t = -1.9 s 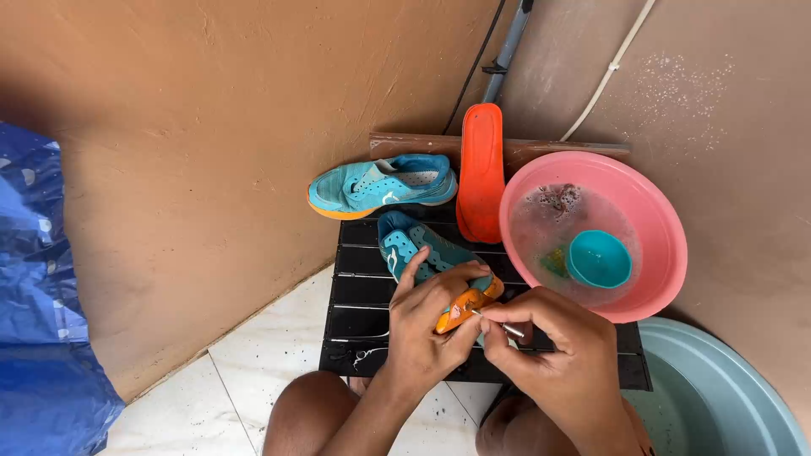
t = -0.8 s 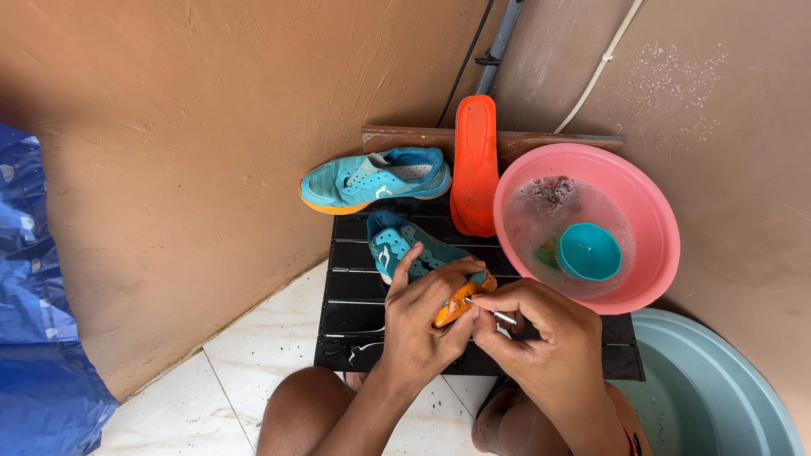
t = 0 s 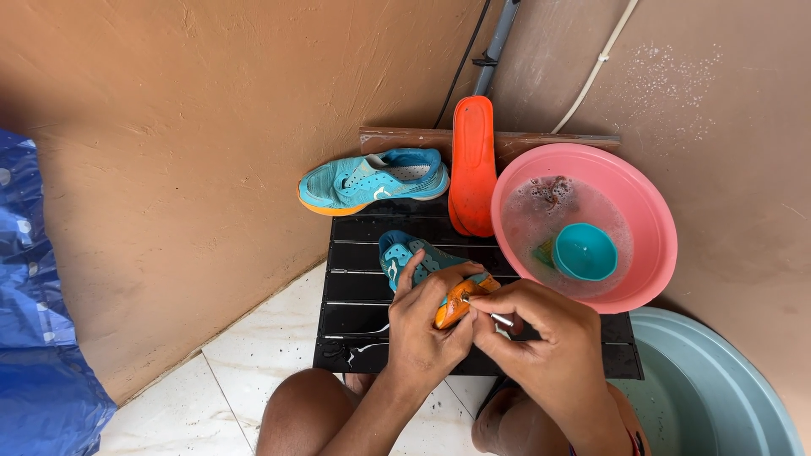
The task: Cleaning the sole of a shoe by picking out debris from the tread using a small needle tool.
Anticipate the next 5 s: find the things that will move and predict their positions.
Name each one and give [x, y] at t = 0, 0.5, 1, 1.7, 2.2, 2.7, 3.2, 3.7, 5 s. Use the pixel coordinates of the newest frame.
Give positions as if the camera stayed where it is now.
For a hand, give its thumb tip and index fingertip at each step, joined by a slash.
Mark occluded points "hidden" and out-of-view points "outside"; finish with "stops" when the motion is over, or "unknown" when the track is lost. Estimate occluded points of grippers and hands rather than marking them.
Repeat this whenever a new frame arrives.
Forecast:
turquoise sneaker with orange sole: [437, 271] [441, 283] [447, 287] stops
small metal needle tool: [492, 314] [510, 286] [492, 298] [495, 297] [498, 296] [497, 293] [493, 293] [495, 289] [492, 284]
right hand: [481, 309]/[475, 305] [504, 296]/[490, 250] [478, 305]/[484, 284] [489, 296]/[482, 301] [490, 295]/[486, 307] [490, 290]/[485, 301] [494, 285]/[489, 298] [495, 283]/[487, 294] [496, 278]/[483, 291]

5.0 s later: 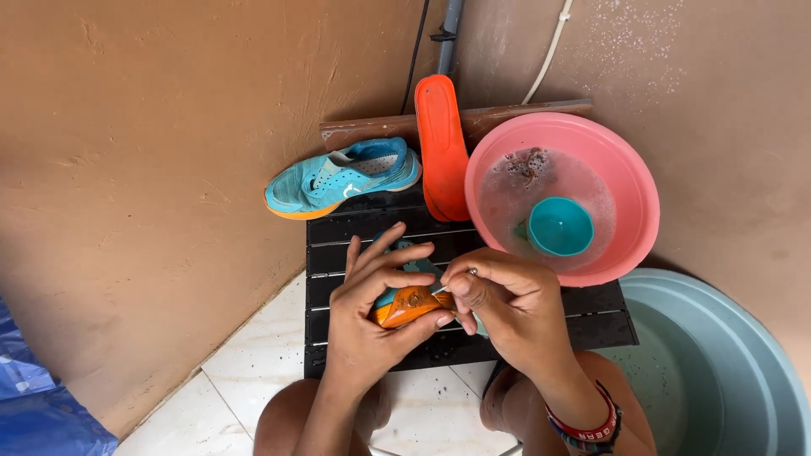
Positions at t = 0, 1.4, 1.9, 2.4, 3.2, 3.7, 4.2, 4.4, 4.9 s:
small metal needle tool: [454, 282] [447, 287] [448, 284] [461, 294] [453, 299] [451, 295] [444, 298] [441, 311] [438, 318]
left hand: [453, 318]/[432, 286] [438, 325]/[415, 291] [443, 321]/[418, 292] [472, 318]/[435, 302] [470, 308]/[435, 305] [470, 308]/[435, 301] [466, 307]/[435, 304] [460, 313]/[430, 305] [456, 322]/[430, 298]
right hand: [455, 277]/[447, 290] [447, 280]/[441, 303] [451, 279]/[440, 291] [457, 294]/[454, 300] [445, 299]/[445, 303] [448, 294]/[447, 296] [440, 298]/[440, 302] [437, 317]/[433, 312] [432, 323]/[429, 317]

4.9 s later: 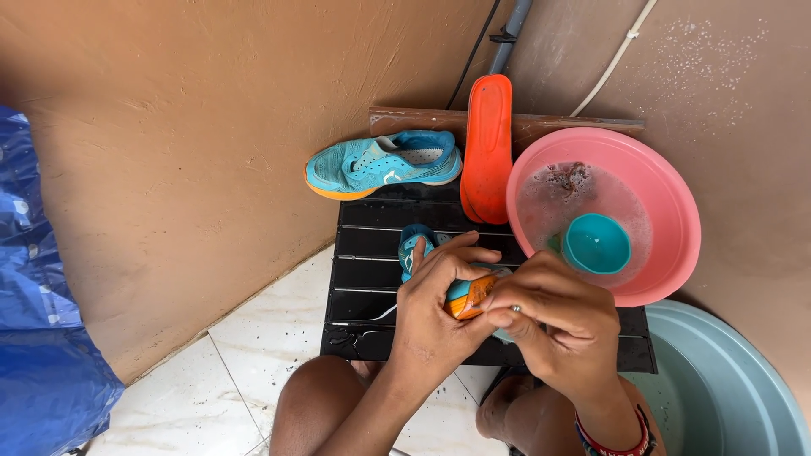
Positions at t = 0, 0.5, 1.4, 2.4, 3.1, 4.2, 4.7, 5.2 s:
turquoise sneaker with orange sole: [457, 284] [459, 284] [461, 282] [462, 282] [460, 282] [458, 286] [401, 252] [430, 263]
small metal needle tool: [498, 308] [515, 288] [515, 288] [511, 284] [513, 285] [502, 297] [511, 257] [469, 261]
left hand: [515, 315]/[482, 289] [514, 300]/[479, 286] [516, 304]/[479, 286] [516, 303]/[483, 282] [514, 304]/[483, 282] [514, 305]/[485, 286] [366, 225]/[371, 206] [386, 242]/[418, 234]
right hand: [495, 312]/[486, 306] [516, 289]/[506, 295] [516, 282]/[505, 294] [512, 281]/[499, 289] [512, 282]/[500, 299] [497, 303]/[487, 297] [517, 261]/[505, 255] [474, 269]/[463, 254]

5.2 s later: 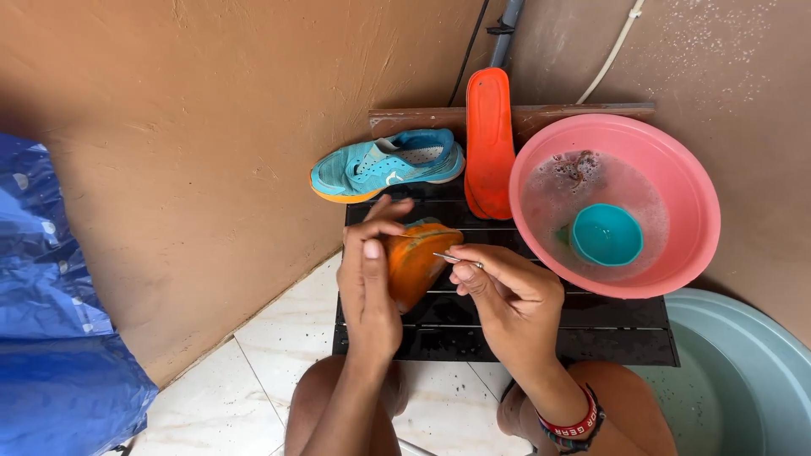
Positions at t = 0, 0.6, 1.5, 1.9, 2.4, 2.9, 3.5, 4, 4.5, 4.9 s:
turquoise sneaker with orange sole: [416, 263] [429, 269] [426, 269] [429, 264] [428, 253] [428, 254] [400, 248] [399, 255] [402, 261] [416, 262]
small metal needle tool: [457, 260] [458, 263] [452, 267] [446, 267] [433, 281] [429, 286] [470, 244] [453, 233] [464, 241] [472, 239]
left hand: [369, 245]/[404, 235] [393, 255]/[425, 249] [385, 255]/[414, 248] [389, 249]/[422, 234] [382, 239]/[417, 225] [379, 236]/[417, 222] [372, 226]/[371, 207] [329, 221]/[340, 205] [332, 214]/[347, 201] [361, 202]/[378, 191]
right hand: [462, 267]/[453, 253] [464, 265]/[450, 261] [451, 272]/[441, 267] [455, 272]/[438, 265] [432, 287]/[423, 284] [433, 290]/[419, 282] [471, 247]/[464, 238] [452, 249]/[457, 227] [460, 250]/[460, 233] [472, 235]/[466, 228]

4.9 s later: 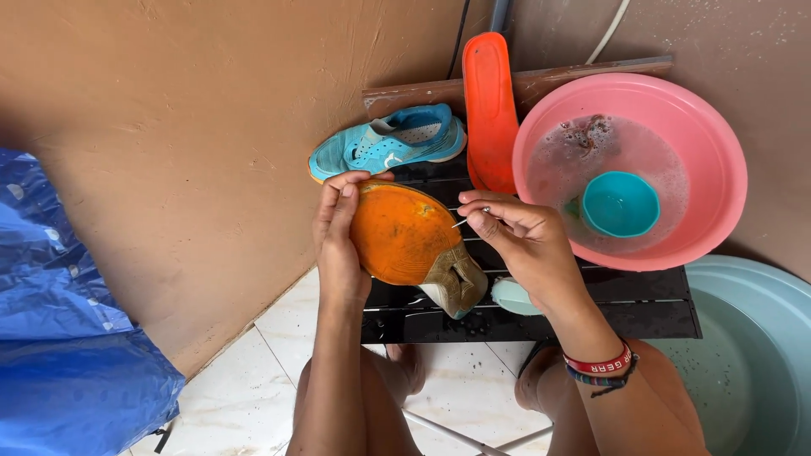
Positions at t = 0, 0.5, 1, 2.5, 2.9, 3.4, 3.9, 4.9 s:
turquoise sneaker with orange sole: [412, 246] [423, 255] [446, 256] [453, 280] stops
small metal needle tool: [469, 218] [481, 232] [468, 245] [467, 258] [467, 269] [459, 279] [460, 284] [454, 264]
left hand: [350, 187]/[368, 174] [354, 177]/[363, 167] [397, 173]/[383, 178] [439, 237]/[419, 208] [438, 239]/[422, 218] [433, 238]/[413, 230] [436, 241]/[415, 232] [436, 238]/[414, 203]
right hand: [468, 214]/[462, 207] [477, 229]/[469, 217] [457, 235]/[452, 229] [467, 253]/[466, 245] [463, 263]/[460, 259] [460, 276]/[459, 274] [466, 287]/[463, 290] [455, 273]/[451, 261]

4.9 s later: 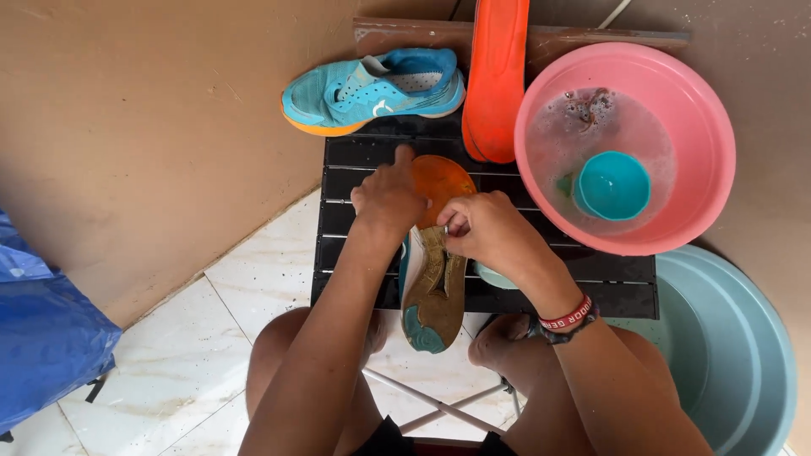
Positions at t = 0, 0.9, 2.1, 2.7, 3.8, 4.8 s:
small metal needle tool: [446, 232] [435, 231] [441, 240] [439, 247] [439, 246] [438, 266]
left hand: [425, 201]/[404, 159] [415, 222]/[414, 171] stops
right hand: [448, 242]/[443, 228] [441, 231]/[436, 230] [448, 240]/[443, 236] [444, 247]/[439, 246] [447, 246]/[442, 241] [448, 261]/[445, 264]

